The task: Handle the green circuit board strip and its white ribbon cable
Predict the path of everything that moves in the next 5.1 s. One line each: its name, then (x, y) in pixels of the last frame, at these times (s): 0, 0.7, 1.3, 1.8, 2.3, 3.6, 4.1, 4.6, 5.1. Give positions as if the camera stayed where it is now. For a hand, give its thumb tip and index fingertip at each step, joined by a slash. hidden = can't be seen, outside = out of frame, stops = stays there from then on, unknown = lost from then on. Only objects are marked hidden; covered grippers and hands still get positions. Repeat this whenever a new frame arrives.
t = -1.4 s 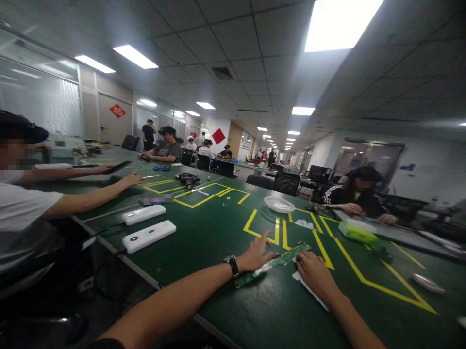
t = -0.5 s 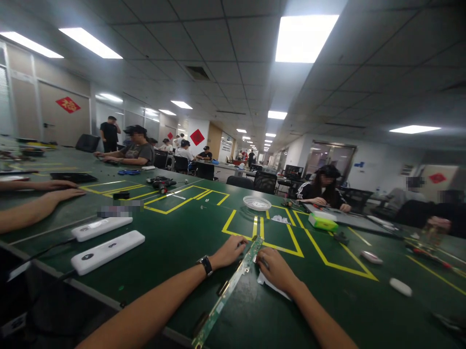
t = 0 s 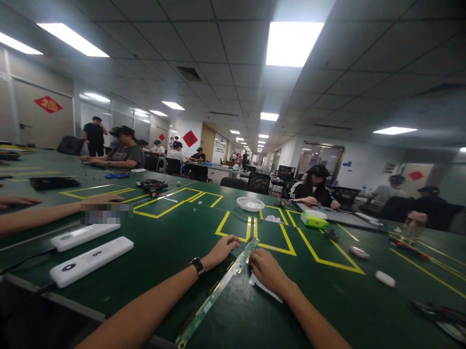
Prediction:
green circuit board strip: (229, 277) (225, 279) (218, 279) (214, 287) (217, 281) (219, 285) (222, 288) (226, 283) (237, 271)
white ribbon cable: (261, 285) (258, 287) (260, 286) (265, 282) (264, 282) (258, 293) (263, 293) (263, 293) (269, 280)
left hand: (237, 243)/(241, 244) (237, 244)/(240, 246) (240, 247)/(244, 250) (245, 269)/(248, 255) (241, 259)/(245, 244) (244, 245)/(244, 248) (247, 249)/(247, 252) (248, 250)/(248, 257) (241, 239)/(240, 236)
right hand: (254, 263)/(250, 264) (249, 266)/(244, 264) (251, 266)/(246, 266) (259, 261)/(254, 256) (258, 262)/(259, 259) (248, 259)/(250, 267) (248, 261)/(250, 269) (249, 259)/(249, 266) (259, 249)/(258, 257)

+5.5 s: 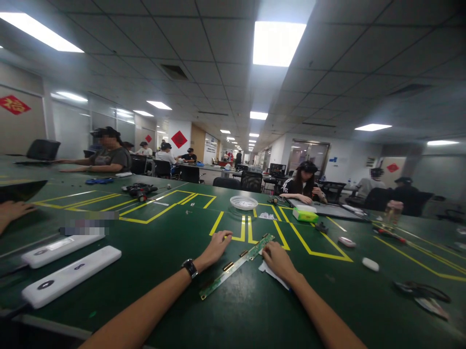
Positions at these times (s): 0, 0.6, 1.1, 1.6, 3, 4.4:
green circuit board strip: (240, 263) (239, 261) (236, 267) (227, 281) stops
white ribbon cable: (270, 272) (269, 272) (264, 274) (254, 286) (253, 284) (249, 281)
left hand: (232, 235)/(234, 234) (234, 238)/(236, 239) (234, 242)/(237, 244) (234, 244)/(238, 244) (232, 247)/(235, 246) (231, 250)/(237, 248)
right hand: (265, 251)/(264, 254) (264, 253)/(262, 255) (259, 256)/(255, 257) (246, 268)/(240, 267) stops

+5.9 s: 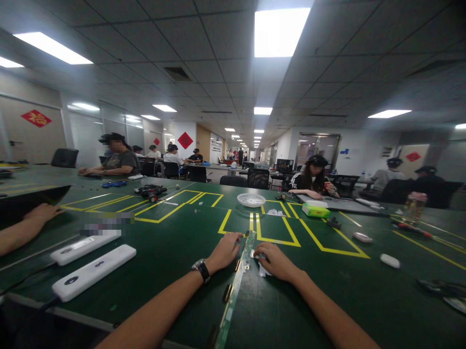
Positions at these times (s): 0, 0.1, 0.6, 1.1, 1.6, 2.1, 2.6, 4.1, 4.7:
green circuit board strip: (239, 276) (246, 268) (234, 281) (236, 277) (246, 266) (245, 266) (236, 276) (224, 280) (233, 271)
white ribbon cable: (263, 270) (270, 267) (257, 277) (263, 272) (270, 266) (269, 266) (260, 271) (267, 277) (267, 284)
left hand: (238, 245)/(244, 236) (238, 246)/(243, 237) (243, 246)/(243, 241) (241, 244)/(241, 238) (242, 246)/(242, 240) (241, 245)/(242, 240) (241, 246)/(242, 240) (247, 258)/(248, 241) (249, 243)/(250, 245)
right hand: (261, 259)/(255, 258) (269, 254)/(263, 253) (254, 264)/(247, 263) (262, 258)/(255, 257) (270, 254)/(264, 253) (268, 253)/(264, 253) (259, 258)/(254, 256) (259, 260)/(256, 255) (254, 250)/(258, 260)

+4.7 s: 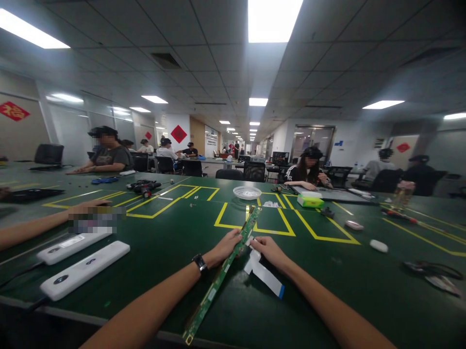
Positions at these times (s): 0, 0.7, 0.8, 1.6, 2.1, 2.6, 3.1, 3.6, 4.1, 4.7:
green circuit board strip: (229, 262) (228, 262) (229, 262) (231, 264) (231, 266) (233, 266) (233, 264) (247, 252) (251, 242) (246, 239)
white ribbon cable: (263, 272) (263, 270) (263, 269) (273, 270) (274, 267) (278, 271) (269, 271) (279, 260) (275, 259) (260, 256)
left hand: (245, 235)/(246, 237) (246, 235)/(245, 238) (246, 234)/(245, 238) (248, 239)/(251, 239) (248, 240)/(249, 231) (250, 240)/(251, 229) (250, 241)/(250, 229) (231, 227)/(232, 223) stops
right hand: (250, 241)/(254, 251) (252, 238)/(255, 248) (252, 238)/(254, 248) (252, 239)/(255, 248) (253, 237)/(255, 246) (252, 239)/(255, 248) (253, 238)/(255, 248) (272, 235)/(275, 240) (274, 235)/(275, 239) (265, 242)/(265, 239)

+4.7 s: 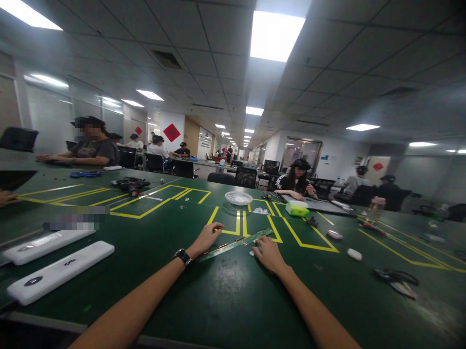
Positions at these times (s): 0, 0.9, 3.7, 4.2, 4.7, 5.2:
green circuit board strip: (237, 243) (237, 243) (235, 250) (245, 243) (228, 267) (221, 273)
white ribbon cable: (253, 253) (253, 253) (253, 253) (269, 270) (278, 283) (270, 281)
left hand: (222, 229)/(225, 228) (229, 249)/(232, 243) (233, 245)/(228, 252) (255, 239)/(257, 234) (245, 252)/(248, 236) (236, 239)/(238, 238)
right hand: (254, 248)/(254, 244) (260, 245)/(260, 244) (270, 239)/(267, 238) (259, 255)/(262, 251) (261, 263)/(261, 253) (252, 249)/(253, 253)

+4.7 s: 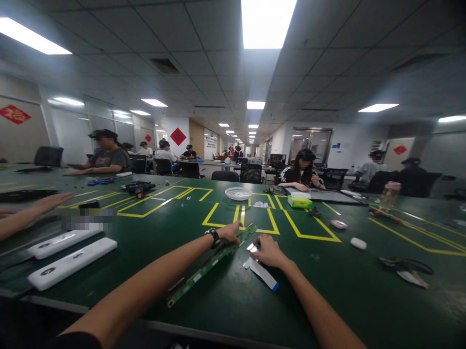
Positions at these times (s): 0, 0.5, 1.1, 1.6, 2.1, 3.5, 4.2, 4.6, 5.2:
green circuit board strip: (218, 258) (211, 263) (213, 275) (211, 278) (210, 278) (242, 244) (248, 243) (239, 240) (237, 237)
white ribbon cable: (260, 270) (248, 267) (234, 278) (235, 279) (240, 277) (266, 256) (266, 252) (258, 260) (250, 261)
left hand: (239, 244)/(243, 229) (228, 232)/(231, 231) (229, 232)/(230, 233) (229, 232)/(230, 233) (230, 234)/(232, 235) (214, 223)/(216, 222) (220, 231)/(223, 229) stops
right hand: (254, 254)/(255, 245) (242, 240)/(244, 245) (231, 247)/(235, 253) (230, 249)/(234, 254) (230, 249)/(235, 255) (263, 237)/(264, 240) (264, 240)/(266, 243) (254, 244)/(254, 243) (246, 247)/(245, 243)

